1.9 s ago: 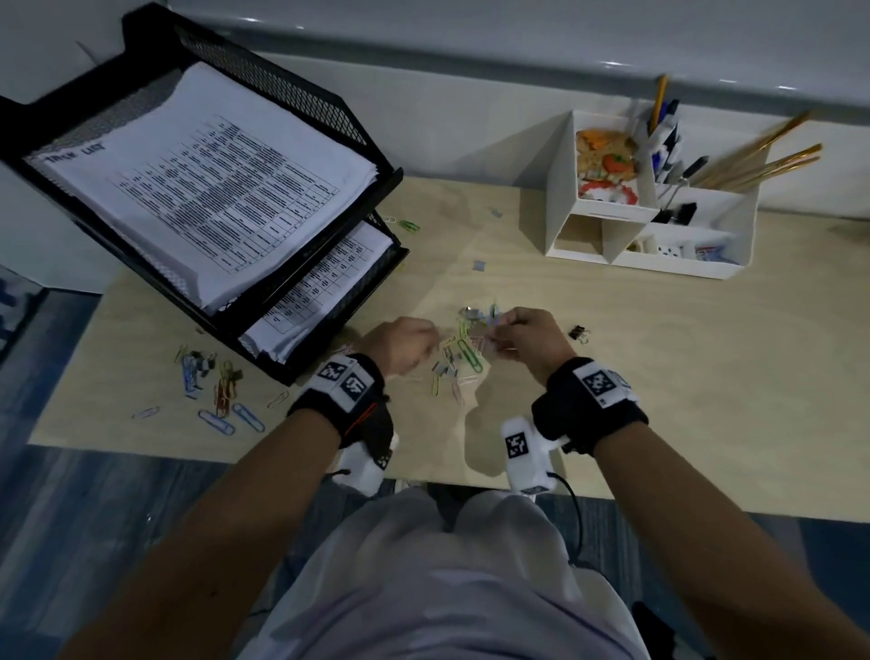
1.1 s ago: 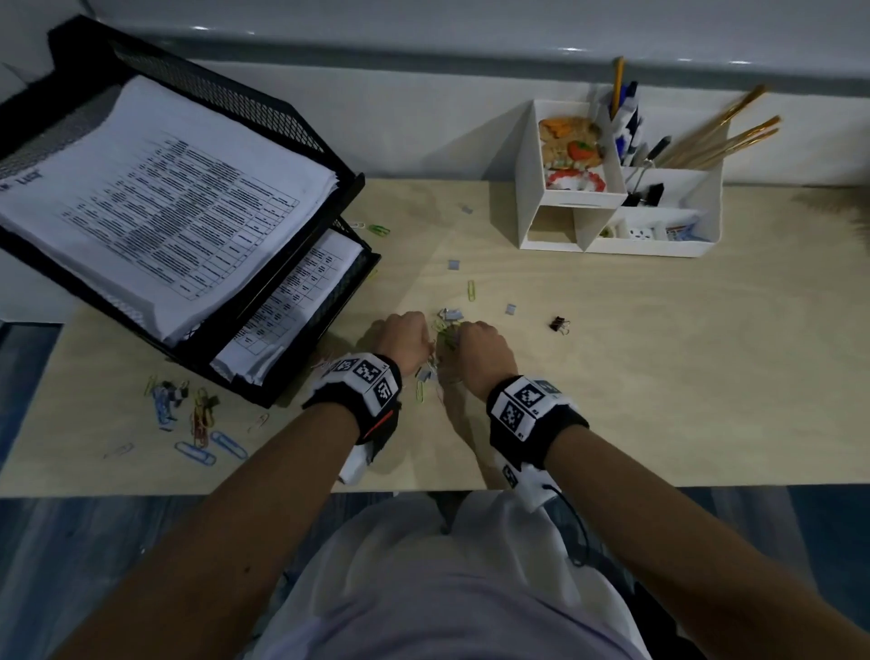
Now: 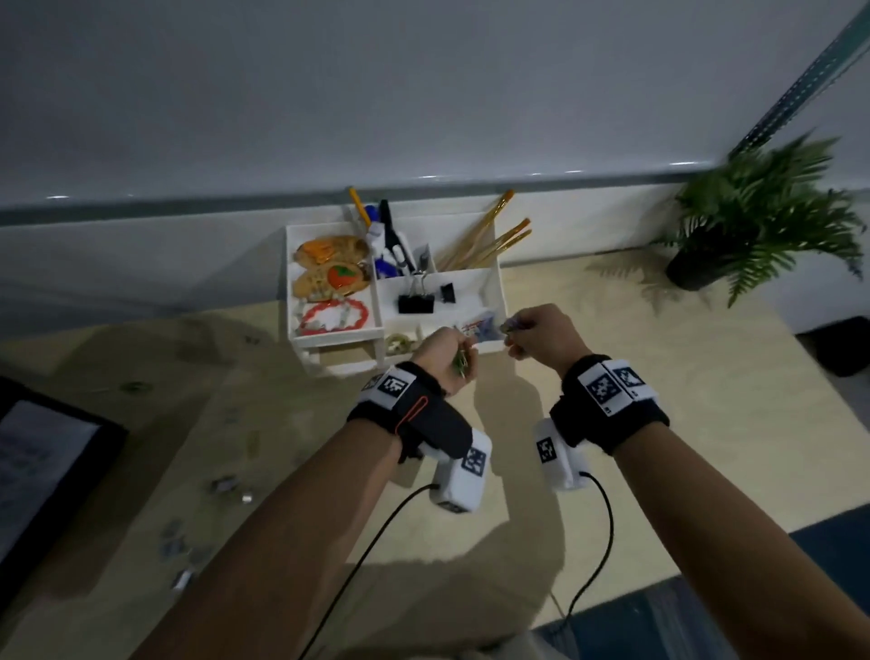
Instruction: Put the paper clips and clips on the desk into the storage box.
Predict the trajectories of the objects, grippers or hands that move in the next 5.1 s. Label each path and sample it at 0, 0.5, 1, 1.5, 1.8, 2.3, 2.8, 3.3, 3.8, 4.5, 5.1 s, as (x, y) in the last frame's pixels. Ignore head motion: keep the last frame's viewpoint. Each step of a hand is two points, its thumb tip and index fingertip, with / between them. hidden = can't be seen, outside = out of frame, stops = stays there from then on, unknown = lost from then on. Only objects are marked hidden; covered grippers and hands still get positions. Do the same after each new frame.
bunch of small mixed paper clips: hidden hidden hidden hidden hidden hidden hidden (151, 503) (138, 520) (118, 546) (90, 580)
bunch of reddish paper clips: hidden hidden hidden hidden hidden hidden hidden (252, 517) (247, 536) (238, 565) hidden
left hand: (461, 346)/(467, 346) (471, 279)/(480, 308) (414, 344)/(430, 358) (142, 503)/(128, 526) (190, 500)/(209, 492) (206, 507)/(228, 476) (196, 507)/(202, 501) (156, 468)/(155, 491) (210, 493)/(212, 474) (133, 510)/(129, 502) (151, 593)/(140, 594)
right hand: (516, 340)/(508, 345) (493, 308)/(493, 317) (463, 324)/(446, 325) (244, 450)/(270, 440) (248, 457)/(264, 440) (256, 497)/(248, 492) (241, 492)/(249, 483) (228, 495)/(224, 516) (260, 534)/(255, 538) (231, 549)/(210, 570) (226, 582)/(207, 610)

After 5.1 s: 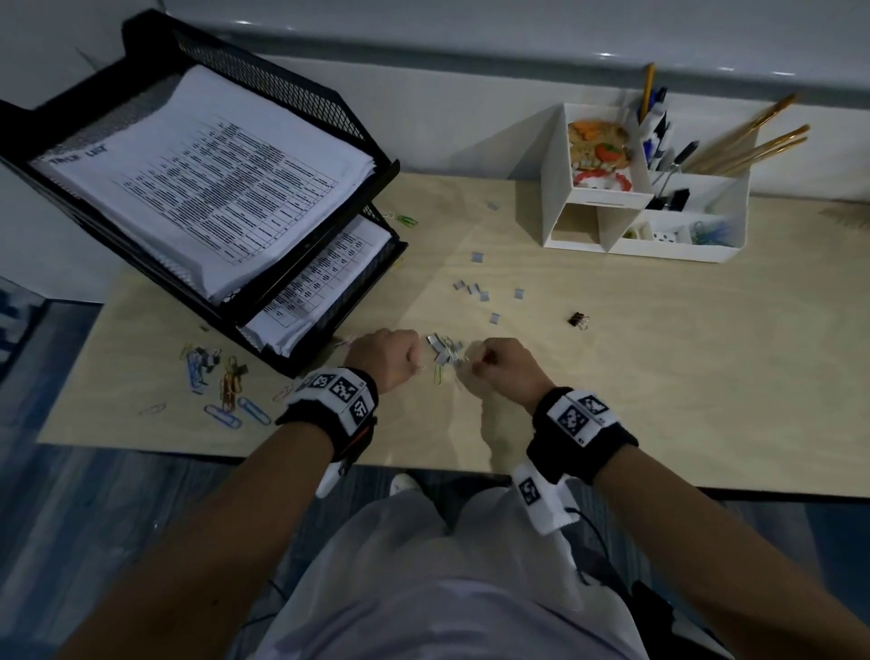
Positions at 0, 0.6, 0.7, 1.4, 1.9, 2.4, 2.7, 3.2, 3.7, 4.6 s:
bunch of small mixed paper clips: (404, 324) (388, 339) (405, 336) (524, 320) (706, 240) hidden hidden hidden hidden hidden
left hand: (420, 360)/(413, 358) (386, 309)/(398, 327) (411, 317)/(411, 337) (536, 311)/(537, 318) (700, 223)/(720, 219) (723, 172)/(723, 203) (714, 192)/(727, 211) (457, 234)/(467, 233) (391, 252)/(404, 248) (392, 288)/(393, 291)
right hand: (479, 366)/(478, 373) (459, 376)/(469, 378) (466, 372)/(470, 378) (604, 305)/(615, 301) (754, 222)/(754, 225) (727, 203)/(720, 215) (746, 187)/(730, 199) (492, 167)/(485, 177) (411, 227)/(412, 223) (407, 233)/(404, 230)

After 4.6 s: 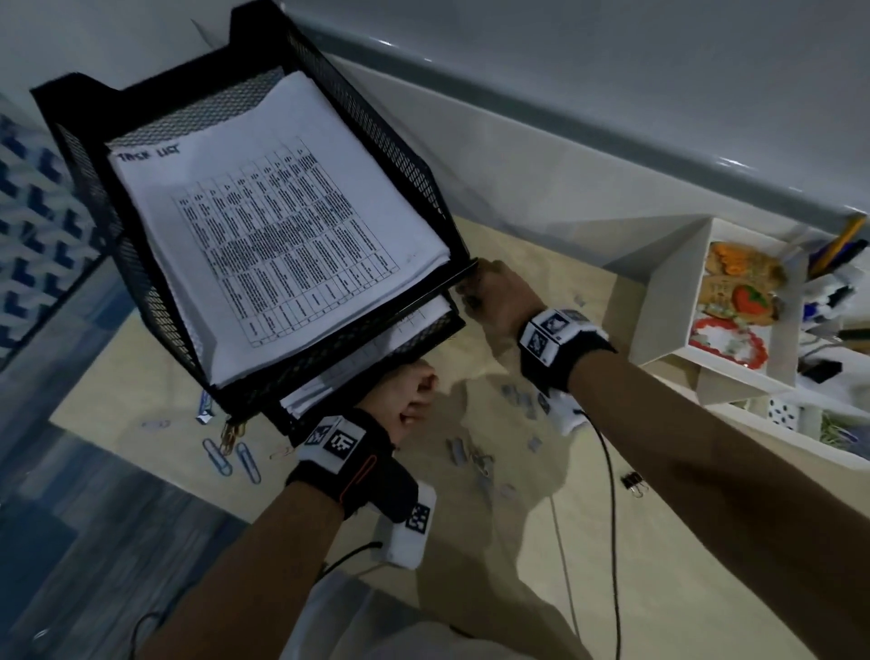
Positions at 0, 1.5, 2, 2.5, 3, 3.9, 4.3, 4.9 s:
bunch of green and yellow paper clips: hidden hidden (443, 396) (434, 409) (425, 423) (417, 452) (403, 454) (407, 441)
large white paper clip: hidden (542, 399) (467, 404) (404, 466) (444, 473) (459, 457) (465, 450) (410, 459)
left hand: (432, 372)/(430, 385) (473, 386)/(471, 373) (449, 385)/(462, 393) (411, 400)/(402, 419) (425, 404)/(435, 417) (424, 434)/(438, 466) (409, 454)/(431, 448) (402, 410)/(418, 429)
right hand: (472, 304)/(471, 296) (552, 410)/(543, 404) (466, 400)/(466, 403) (476, 454)/(474, 467) (504, 441)/(498, 442) (468, 478)/(458, 465) (493, 461)/(485, 461) (421, 434)/(420, 441)

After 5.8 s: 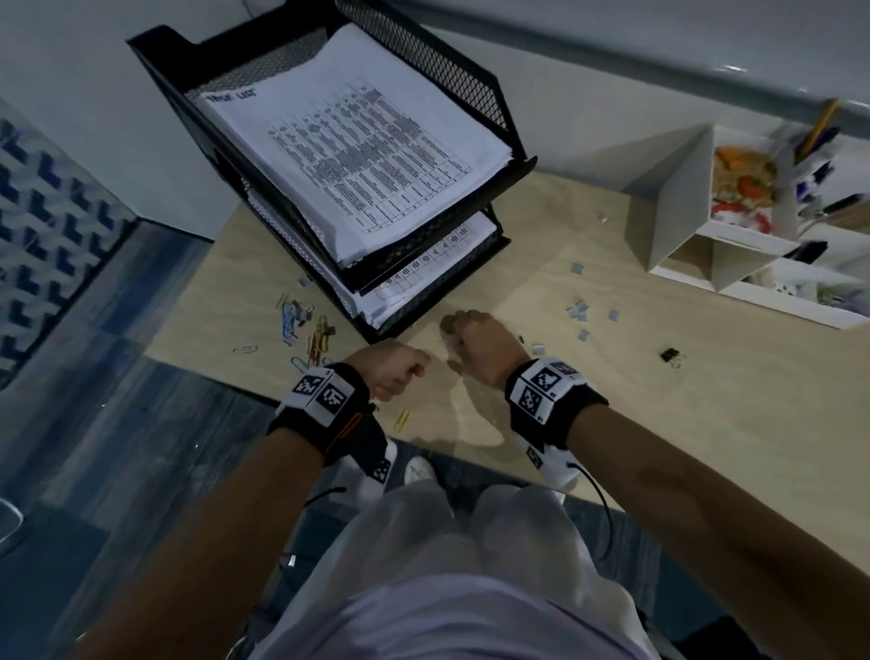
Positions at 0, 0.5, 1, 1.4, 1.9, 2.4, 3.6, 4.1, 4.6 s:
bunch of green and yellow paper clips: (565, 331) (614, 327) outside hidden hidden hidden hidden hidden hidden
bunch of multicoloured paper clips: (319, 340) (319, 340) (319, 340) (319, 340) (319, 340) hidden hidden (285, 354) (219, 332)
left hand: (429, 361)/(417, 374) (622, 305)/(629, 310) outside outside/(869, 261) (792, 287)/(812, 306) (373, 347)/(379, 367) (335, 339)/(338, 339) (283, 322)/(282, 336) (235, 286)/(208, 319)
right hand: (458, 353)/(453, 344) (748, 328)/(742, 317) outside outside (854, 296)/(828, 290) (447, 375)/(436, 372) (398, 383)/(382, 381) (297, 320)/(296, 330) (318, 343)/(331, 336)

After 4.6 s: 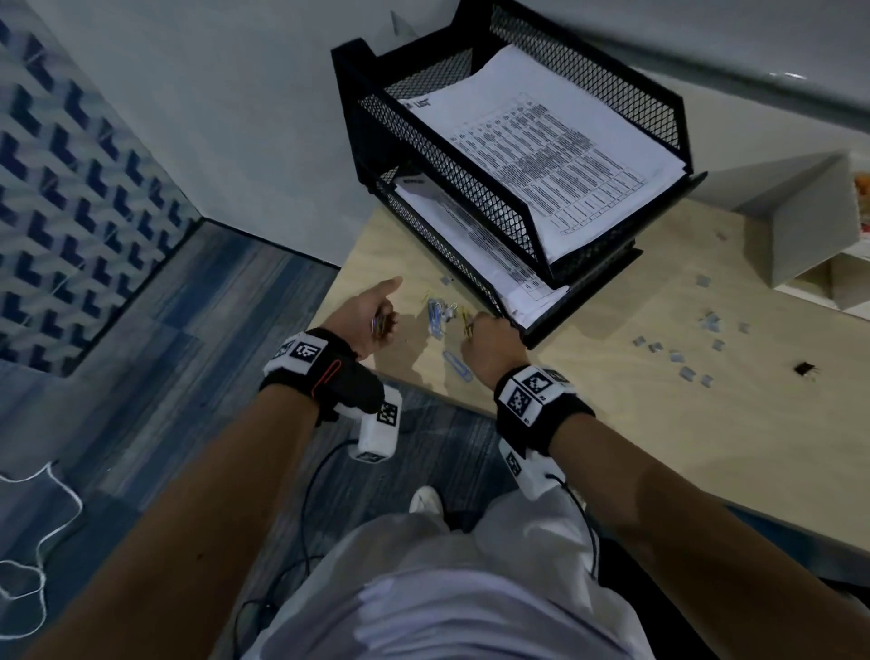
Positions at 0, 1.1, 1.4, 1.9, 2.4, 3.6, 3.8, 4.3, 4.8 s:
bunch of multicoloured paper clips: (381, 323) (423, 327) (421, 328) (417, 338) hidden hidden hidden (412, 307) hidden
left hand: (401, 279)/(384, 309) (423, 303)/(424, 304) (411, 311)/(429, 314) (416, 315)/(422, 323) (401, 300)/(387, 290) (439, 321)/(427, 317) (462, 341)/(453, 340) (412, 269)/(414, 297) (430, 298)/(432, 292)
right hand: (473, 338)/(478, 332) (498, 318)/(491, 324) (498, 324)/(492, 330) (483, 323)/(482, 338) (468, 351)/(467, 352) (480, 340)/(473, 322) (499, 352)/(493, 340) (537, 321)/(541, 327) (485, 329)/(467, 325)

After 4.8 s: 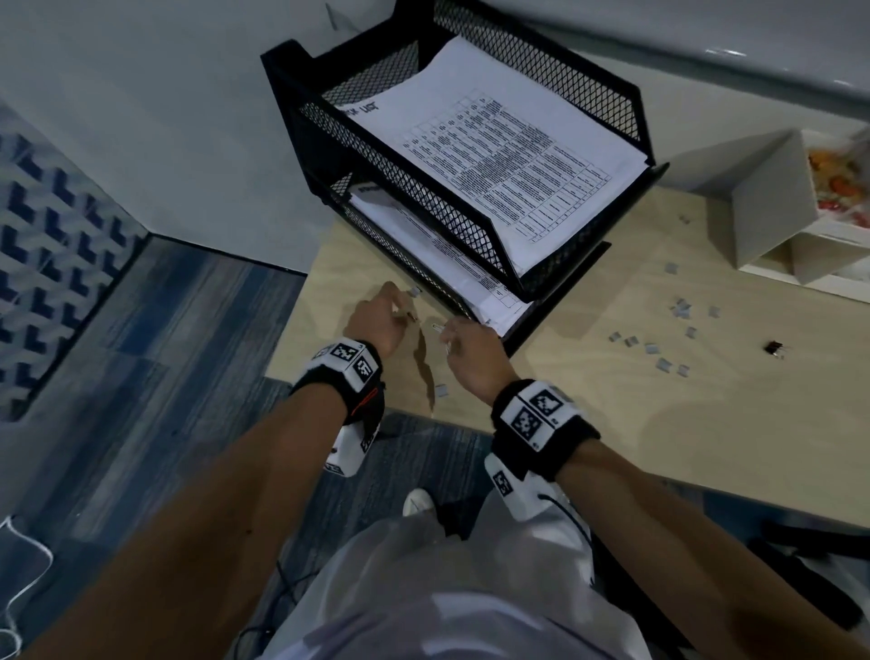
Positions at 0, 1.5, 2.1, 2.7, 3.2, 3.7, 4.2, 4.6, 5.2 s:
bunch of multicoloured paper clips: hidden hidden (627, 360) (790, 322) outside hidden hidden hidden hidden
left hand: (400, 313)/(401, 307) (434, 343)/(435, 350) (636, 351)/(643, 361) (809, 302)/(828, 311) outside outside outside (678, 301)/(670, 307) (685, 308)/(678, 301)
right hand: (460, 342)/(441, 339) (475, 372)/(475, 357) (689, 323)/(707, 330) outside outside outside outside (783, 354)/(777, 352) (723, 310)/(712, 309)

